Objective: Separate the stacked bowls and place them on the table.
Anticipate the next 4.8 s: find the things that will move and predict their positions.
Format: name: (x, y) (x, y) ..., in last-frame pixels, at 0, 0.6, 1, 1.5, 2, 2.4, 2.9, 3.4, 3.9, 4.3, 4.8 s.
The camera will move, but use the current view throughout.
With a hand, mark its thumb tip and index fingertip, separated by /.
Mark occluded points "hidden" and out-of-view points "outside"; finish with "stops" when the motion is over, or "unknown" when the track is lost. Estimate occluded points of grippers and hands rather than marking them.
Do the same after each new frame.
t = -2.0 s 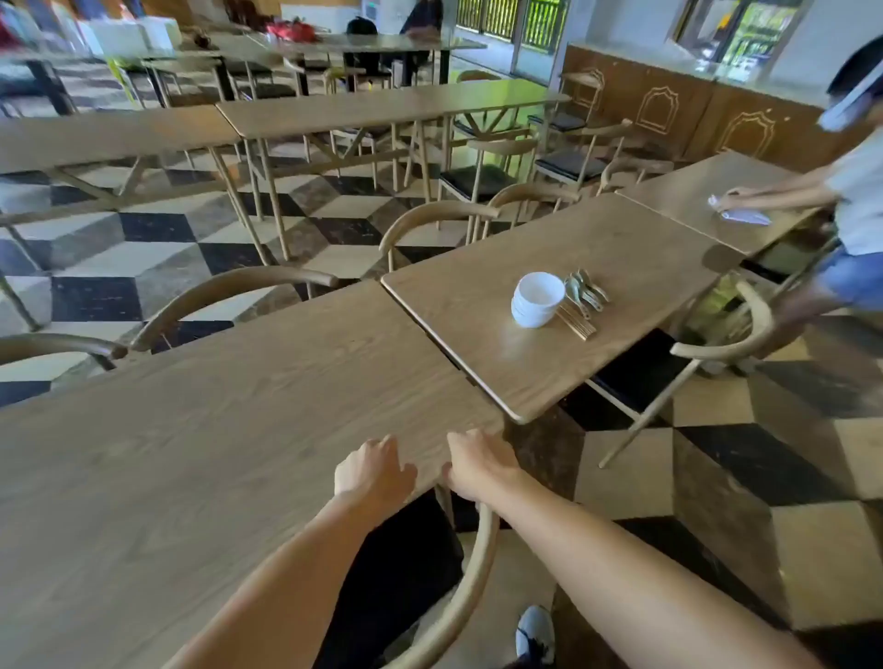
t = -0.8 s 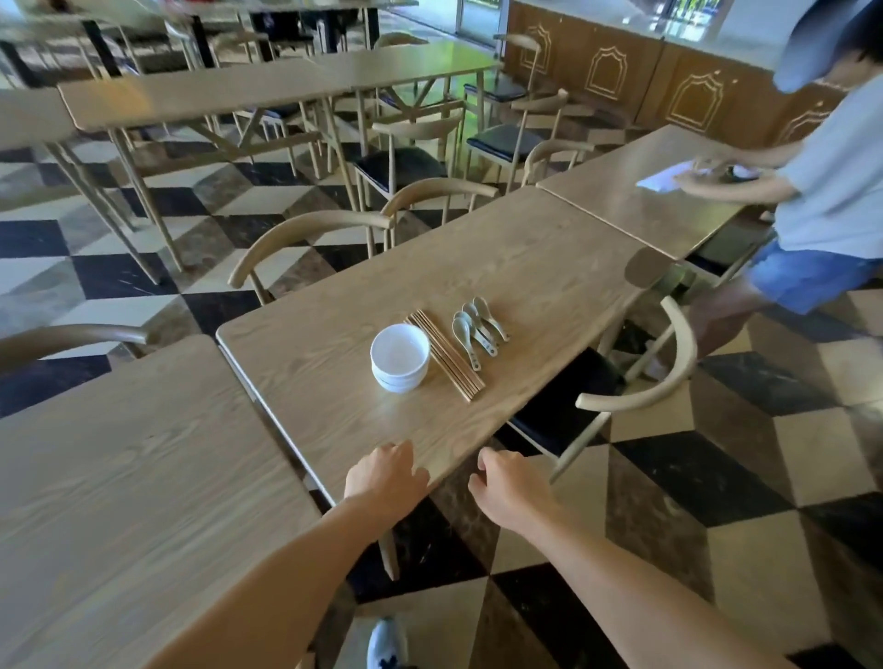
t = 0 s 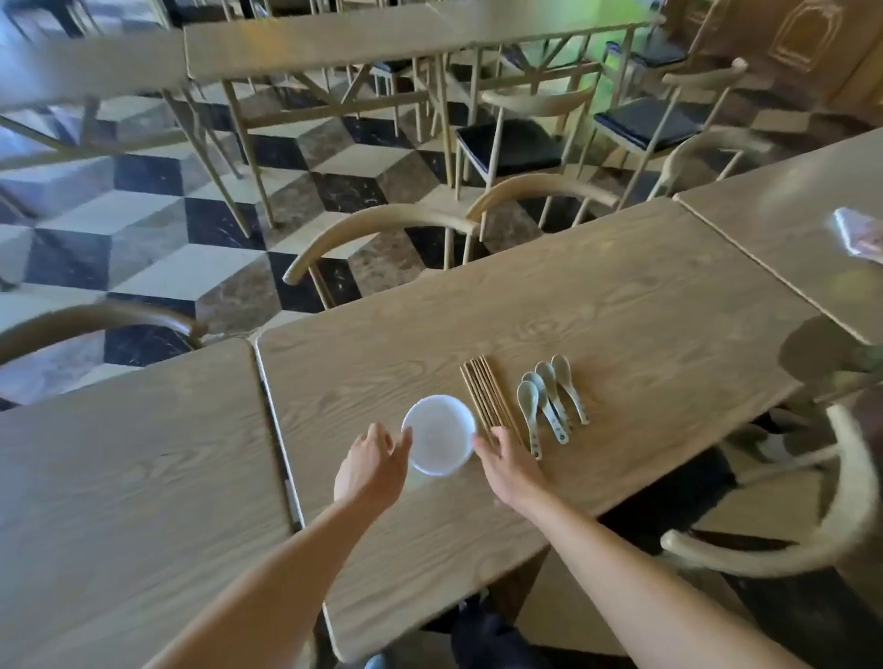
white bowl: (439, 433) (440, 441) (441, 437) (390, 484) outside outside outside outside outside outside outside
left hand: (407, 427)/(391, 454) (406, 397)/(416, 413) (406, 398)/(420, 407) (341, 449)/(363, 469) outside outside outside outside outside outside outside
right hand: (470, 431)/(487, 432) (445, 387)/(432, 399) (442, 387)/(429, 401) (382, 425)/(376, 451) outside outside outside outside outside outside outside

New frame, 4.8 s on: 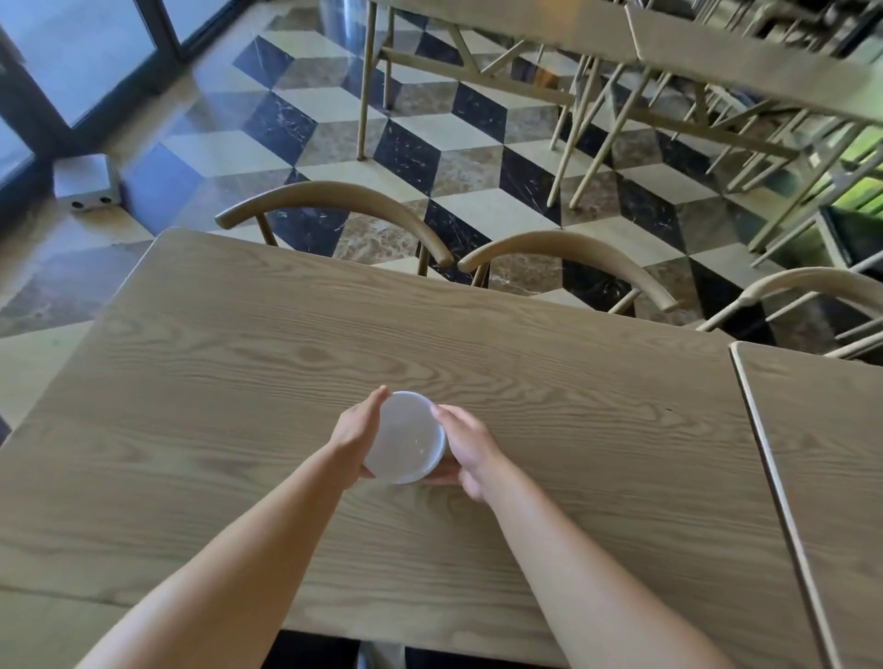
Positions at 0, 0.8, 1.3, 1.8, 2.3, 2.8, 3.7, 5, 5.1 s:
white bowl: (404, 437) (400, 437) (401, 432) (409, 436) (533, 506) (568, 583) (559, 574) (556, 589) (556, 589)
white bowl: hidden hidden hidden (416, 458) (416, 458) (416, 458) (416, 458) (405, 437) (406, 436)
left hand: (387, 385)/(388, 405) (349, 444)/(360, 458) (407, 522)/(351, 486) stops
right hand: (431, 407)/(425, 411) (435, 467)/(442, 433) (431, 444)/(446, 440) (445, 434)/(456, 428) (572, 523)/(587, 524) (614, 615)/(624, 611) (604, 591)/(609, 593) (429, 438)/(444, 434) (431, 441)/(444, 432)

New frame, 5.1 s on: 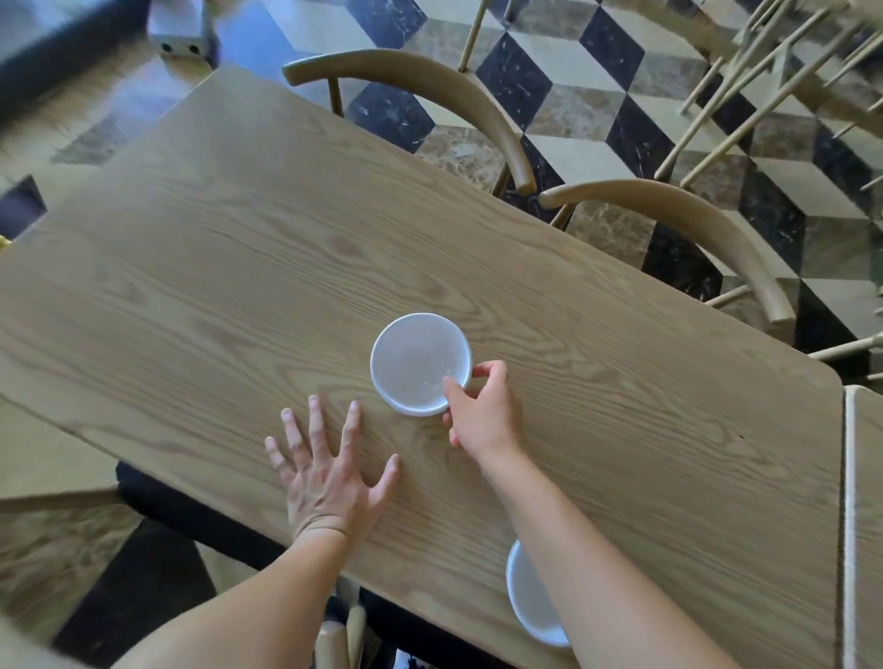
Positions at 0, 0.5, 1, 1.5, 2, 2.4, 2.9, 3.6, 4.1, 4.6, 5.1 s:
white bowl: (421, 363) (422, 362) (517, 399) (602, 471) (607, 421) (627, 349) (632, 312) stops
white bowl: hidden hidden (419, 366) (419, 366) (419, 366) (419, 366) (419, 366) (419, 366) (418, 366) (418, 364) (396, 422)
left hand: (396, 456)/(352, 405) (396, 457)/(350, 407) (395, 457)/(350, 406) (397, 458)/(351, 408) (397, 458)/(348, 407) (393, 459)/(346, 411) (394, 461)/(347, 411) (395, 461)/(346, 411) (393, 459)/(346, 409) (393, 459)/(346, 410) (395, 468)/(352, 427)
right hand: (448, 380)/(467, 376) (462, 380)/(456, 334) (546, 427)/(570, 375) (618, 504)/(645, 465) (621, 453)/(644, 423) (638, 379)/(663, 362) (646, 339)/(643, 341) (588, 346)/(578, 353) (466, 379)/(469, 383) (465, 379)/(467, 367) (441, 461)/(442, 456)

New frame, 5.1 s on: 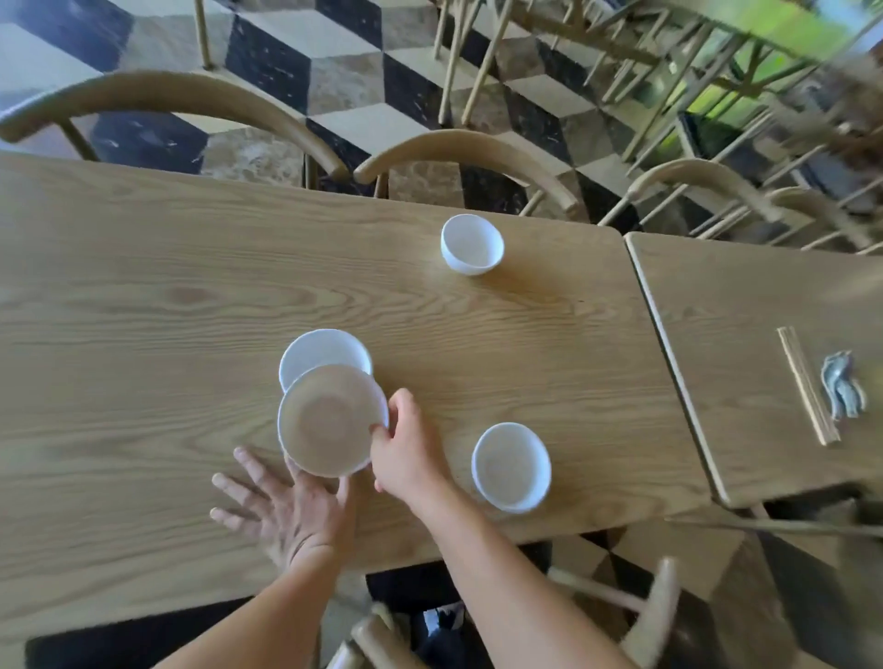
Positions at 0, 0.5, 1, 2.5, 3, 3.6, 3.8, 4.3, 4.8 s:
white bowl: (333, 421) (230, 545) (14, 554) (61, 539) stops
white bowl: (324, 355) (324, 355) (324, 355) (183, 377) (123, 274) (124, 207) stops
left hand: (349, 465)/(290, 456) (62, 562)/(26, 504) outside (16, 432)/outside (6, 431)/outside outside (13, 436)/outside outside (401, 667)/(357, 619)
right hand: (386, 429)/(385, 424) (293, 569)/(286, 553) (85, 564)/(83, 561) (220, 400)/(214, 393) (157, 293)/(156, 290) (148, 240)/(151, 254) (184, 320)/(179, 328) (292, 435)/(290, 451) (626, 635)/(624, 633)

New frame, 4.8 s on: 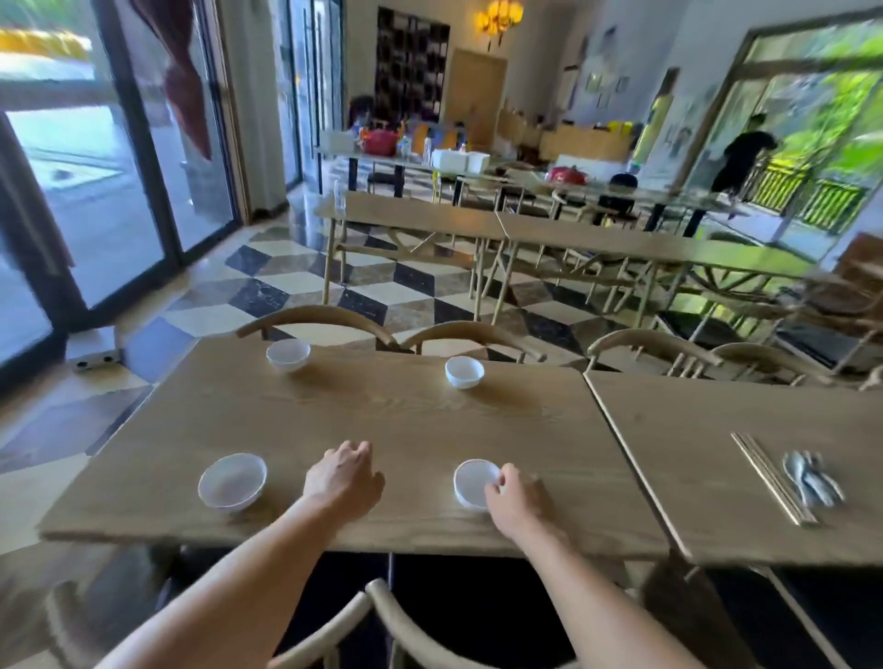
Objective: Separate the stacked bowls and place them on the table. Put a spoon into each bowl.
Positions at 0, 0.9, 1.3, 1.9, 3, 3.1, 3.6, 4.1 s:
left hand: (382, 468)/(367, 458) (496, 463)/(479, 458) (570, 450)/(551, 448) (817, 528)/(791, 519) (809, 457)/(796, 453) (802, 458)/(787, 451) (811, 461)/(810, 458) (820, 441)/(815, 453)
right hand: (494, 483)/(497, 488) (583, 464)/(595, 478) (648, 462)/(653, 473) (862, 539)/(862, 543) (839, 473)/(842, 473) (827, 469)/(828, 470) (813, 469)/(805, 467) (813, 455)/(801, 453)

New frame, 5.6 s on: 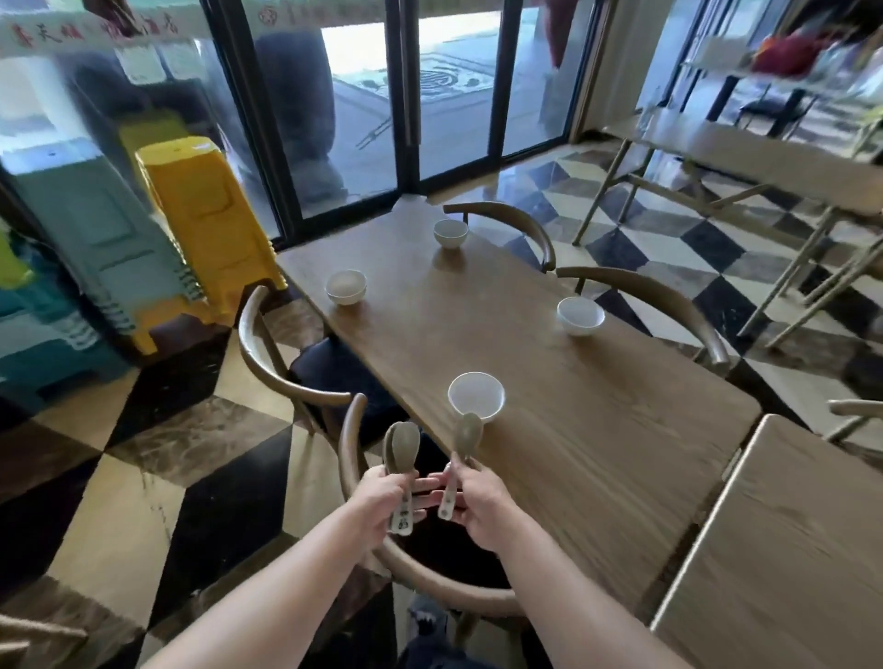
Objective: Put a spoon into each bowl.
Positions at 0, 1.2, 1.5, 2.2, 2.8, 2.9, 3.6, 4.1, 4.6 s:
bunch of ceramic spoons: (402, 469) (422, 401) (428, 402) (435, 391) (369, 394) (376, 389) (490, 308) (523, 306) (521, 310)
pale green ceramic spoon: (461, 461) (482, 418) (482, 416) (474, 401) (483, 406) (483, 406) (483, 406) hidden hidden
pale green ceramic spoon: hidden hidden hidden hidden (378, 375) (382, 362) (539, 303) (581, 309) (581, 311)
left hand: (416, 474)/(422, 478) (427, 396)/(432, 402) (432, 397)/(438, 403) (441, 397)/(448, 400) (380, 389)/(389, 395) (385, 385)/(395, 391) (495, 318)/(496, 307) (532, 308)/(531, 305) (532, 310)/(529, 309)
right hand: (450, 457)/(440, 469) (489, 406)/(489, 418) (495, 409)/(501, 414) (477, 390)/(475, 396) (383, 400)/(386, 399) (395, 390)/(399, 388) (565, 315)/(562, 314) (601, 318)/(600, 318) (595, 322)/(597, 323)

